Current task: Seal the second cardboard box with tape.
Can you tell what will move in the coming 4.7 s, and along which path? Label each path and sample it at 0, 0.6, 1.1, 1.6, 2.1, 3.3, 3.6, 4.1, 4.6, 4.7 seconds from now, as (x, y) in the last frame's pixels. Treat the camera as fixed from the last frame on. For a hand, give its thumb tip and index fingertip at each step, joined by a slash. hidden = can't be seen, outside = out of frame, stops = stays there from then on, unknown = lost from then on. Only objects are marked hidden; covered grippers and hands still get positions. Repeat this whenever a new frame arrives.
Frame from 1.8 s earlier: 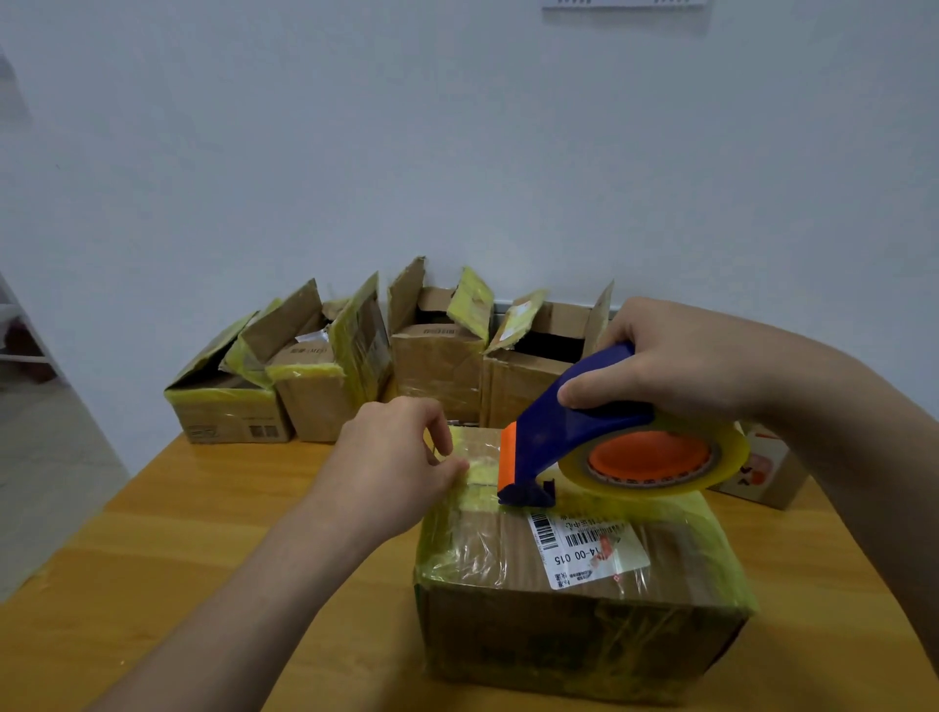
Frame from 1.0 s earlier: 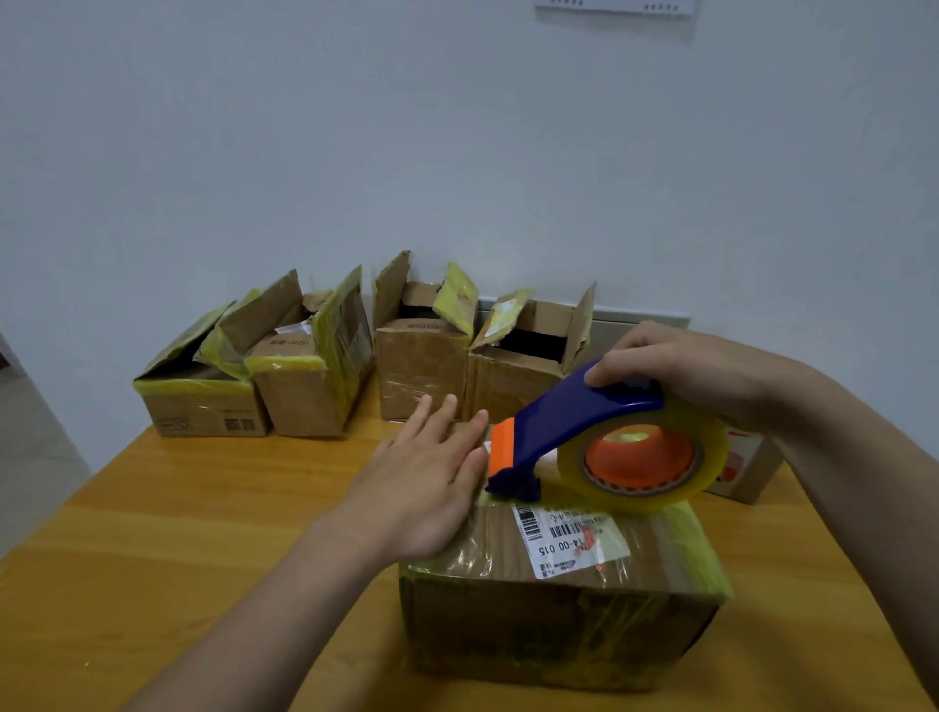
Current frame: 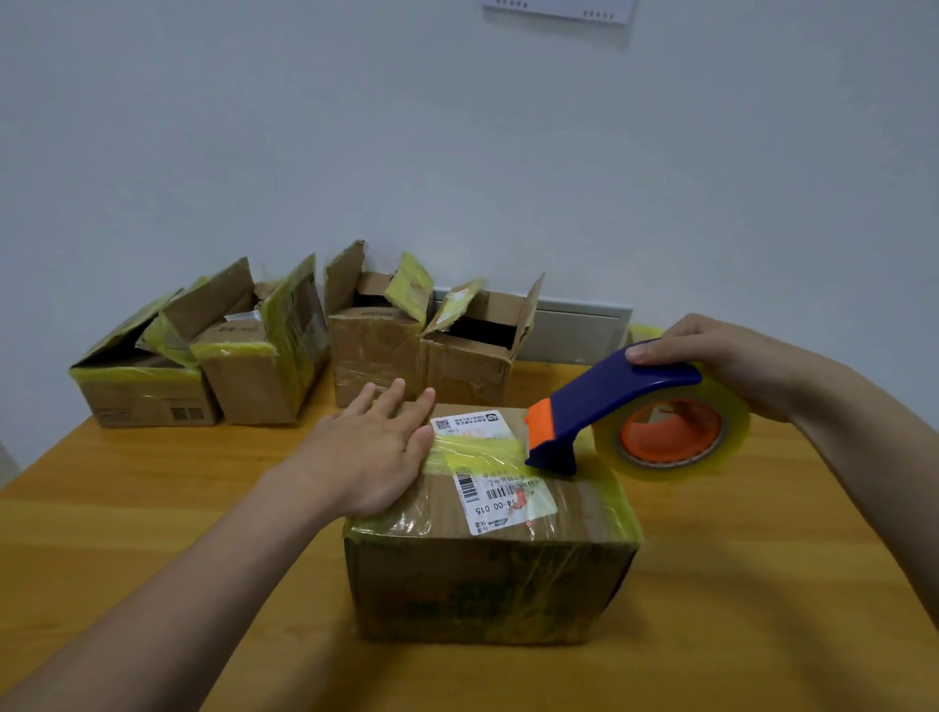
blue and orange tape dispenser: (641, 411) (643, 421) (696, 424) (701, 433) (694, 444) (727, 458) (729, 451) (723, 424) (682, 445) (680, 425)
green-sided cardboard box with label: (489, 529) (505, 526) (501, 530) (504, 534) (501, 528) (513, 528) stops
left hand: (431, 424)/(433, 381) (571, 514)/(526, 402) (557, 559)/(520, 403) (615, 573)/(556, 405) (630, 561)/(569, 407) (631, 562)/(573, 410) (633, 565)/(572, 409) (635, 561)/(574, 409) (637, 561)/(577, 407) (646, 565)/(608, 414)
right hand: (620, 367)/(648, 394) (633, 364)/(623, 396) (690, 364)/(683, 400) (685, 364)/(698, 404) (701, 384)/(676, 409) (735, 409)/(715, 428) (730, 399)/(718, 422) (690, 374)/(706, 396) (624, 415)/(674, 422) (636, 387)/(684, 406)

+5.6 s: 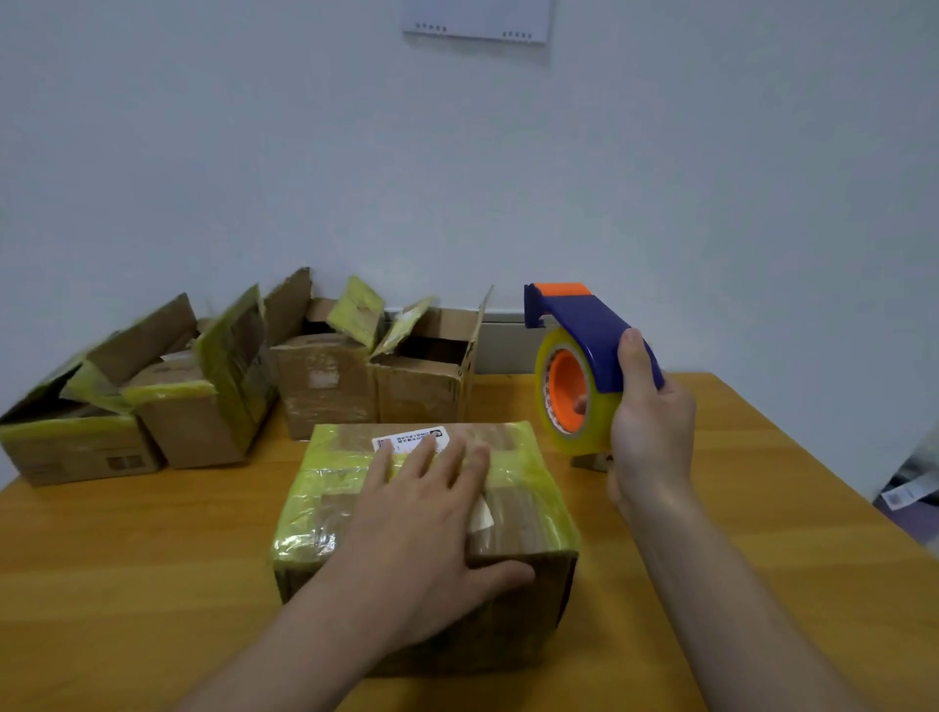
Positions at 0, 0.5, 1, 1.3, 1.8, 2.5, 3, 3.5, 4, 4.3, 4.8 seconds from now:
blue and orange tape dispenser: (587, 364) (521, 379) (537, 380) (547, 378) (555, 389) (545, 389) (531, 398) (517, 404) (521, 433) (495, 447) (461, 434)
green-sided cardboard box with label: (425, 546) (426, 545) (433, 547) (427, 540) (401, 534) (409, 530) (426, 509) (407, 492) (390, 505) stops
left hand: (541, 566)/(493, 424) (441, 548)/(403, 422) (380, 454)/(316, 409) (365, 425)/(326, 391) (503, 522)/(469, 434) (528, 587)/(497, 451) (401, 573)/(473, 493) (433, 521)/(429, 502) (362, 384)/(387, 402) (370, 378)/(404, 391) (323, 422)/(391, 396)
right hand: (634, 333)/(592, 353) (562, 357)/(533, 357) (582, 368)/(556, 368) (596, 369)/(579, 370) (605, 389)/(585, 384) (593, 373)/(569, 372) (581, 368)/(550, 364) (563, 375)/(527, 379) (574, 402)/(538, 425) (556, 419)/(521, 449) (506, 397)/(461, 405)

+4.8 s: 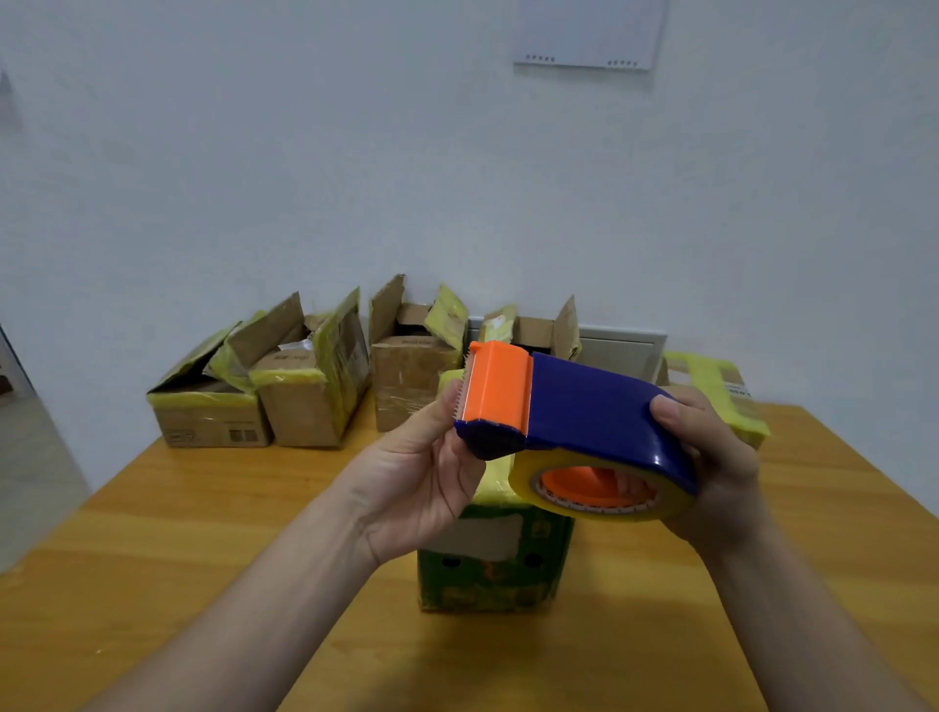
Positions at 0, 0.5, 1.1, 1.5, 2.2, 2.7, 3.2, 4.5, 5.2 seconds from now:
blue and orange tape dispenser: (584, 430) (597, 440) (591, 454) (624, 461) (597, 464) (588, 463) (590, 461) (699, 501) (696, 510)
left hand: (480, 405)/(520, 390) (484, 425)/(493, 427) (463, 449)/(462, 452) (443, 473)/(442, 475) (436, 475)/(429, 480) (443, 475)/(424, 447) (429, 414)/(453, 416) (519, 453)/(526, 425) (514, 451)/(528, 424)
right hand: (629, 400)/(586, 404) (651, 403)/(608, 423) (627, 407)/(610, 452) (644, 417)/(651, 458) (590, 435)/(584, 442) (573, 439)/(579, 448) (572, 432)/(582, 448) (699, 458)/(734, 502) (715, 471)/(701, 503)

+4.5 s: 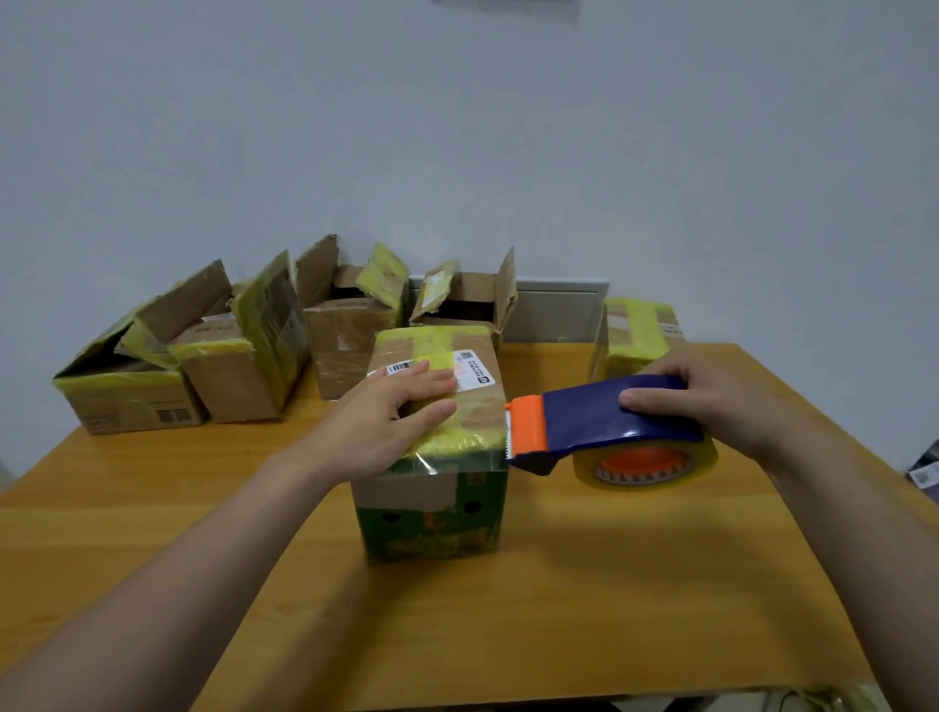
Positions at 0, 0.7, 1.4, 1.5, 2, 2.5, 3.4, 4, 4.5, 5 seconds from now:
blue and orange tape dispenser: (613, 429) (618, 440) (619, 425) (617, 427) (629, 447) (629, 423) (622, 450) (585, 352) (564, 319) (479, 296)
left hand: (448, 402)/(459, 376) (445, 402)/(461, 375) (449, 402)/(461, 375) (449, 403)/(464, 376) (449, 404)/(463, 377) (448, 405)/(464, 379) (449, 406)/(463, 380) (509, 407)/(457, 390) (534, 412)/(474, 385) (433, 476)/(451, 397)
right hand: (613, 388)/(644, 426) (633, 401)/(625, 433) (618, 405)/(628, 418) (607, 416)/(636, 424) (648, 431)/(651, 456) (630, 400)/(667, 425) (567, 430)/(629, 412) (581, 311)/(605, 360) (588, 280)/(574, 307) (504, 259)/(486, 287)

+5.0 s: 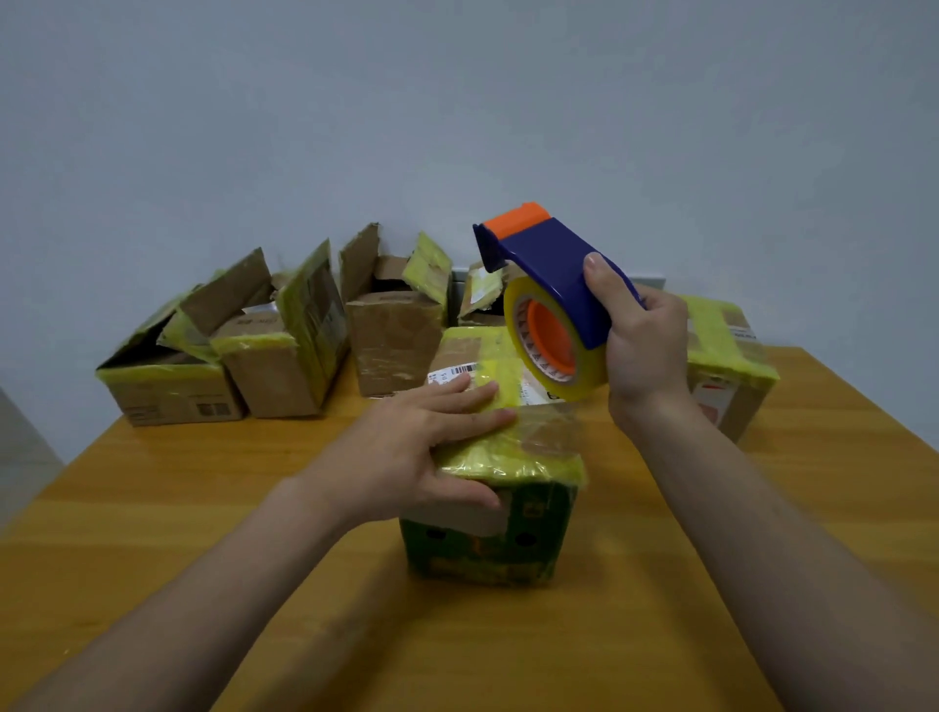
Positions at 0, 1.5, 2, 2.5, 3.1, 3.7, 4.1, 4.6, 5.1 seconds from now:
blue and orange tape dispenser: (558, 298) (550, 312) (554, 312) (556, 313) (555, 311) (556, 313) (554, 309) (572, 309) (642, 321)
green-sided cardboard box with label: (494, 458) (518, 483) (524, 488) (525, 491) (519, 491) (517, 492) (516, 479) (529, 493) (504, 495)
left hand: (502, 500)/(517, 409) (463, 395)/(481, 440) (520, 464)/(506, 448) (505, 496)/(514, 468) (524, 521)/(491, 502) (468, 473)/(453, 468) (403, 381)/(416, 408) (538, 423)/(479, 358) (414, 424)/(482, 398)
right hand: (593, 255)/(565, 287) (585, 286)/(551, 295) (587, 289)/(553, 300) (588, 288)/(557, 296) (590, 289)/(558, 296) (590, 289)/(559, 297) (587, 286)/(556, 296) (612, 288)/(568, 297) (703, 278)/(653, 284)

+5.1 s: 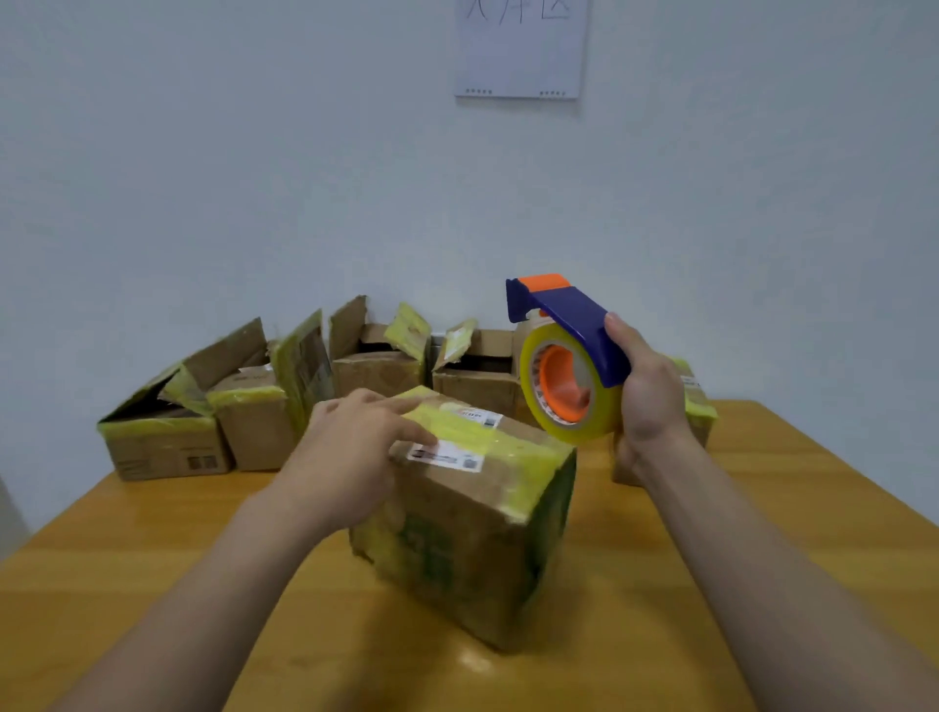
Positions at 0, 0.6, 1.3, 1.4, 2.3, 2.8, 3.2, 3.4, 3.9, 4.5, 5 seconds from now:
blue and orange tape dispenser: (569, 355) (565, 396) (595, 417) (585, 414) (565, 418) (568, 426) (576, 437) (614, 454) (601, 448) (603, 451) (588, 454)
green-sided cardboard box with label: (462, 511) (469, 513) (487, 510) stops
left hand: (384, 451)/(445, 429) (515, 489)/(470, 452) (454, 379)/(468, 390) (456, 365)/(469, 393) (445, 391)/(487, 389) (445, 405)/(458, 410) (444, 408)/(443, 417) (430, 438)/(425, 445) (426, 466)/(415, 471) (440, 469)/(426, 474) (399, 429)/(403, 423)
right hand: (607, 317)/(577, 327) (602, 341)/(565, 358) (631, 378)/(604, 415) (621, 380)/(595, 415) (610, 370)/(585, 409) (615, 386)/(578, 416) (597, 384)/(590, 434) (621, 403)/(625, 447) (566, 390)/(575, 428) (570, 387)/(581, 426) (537, 404)/(563, 426)

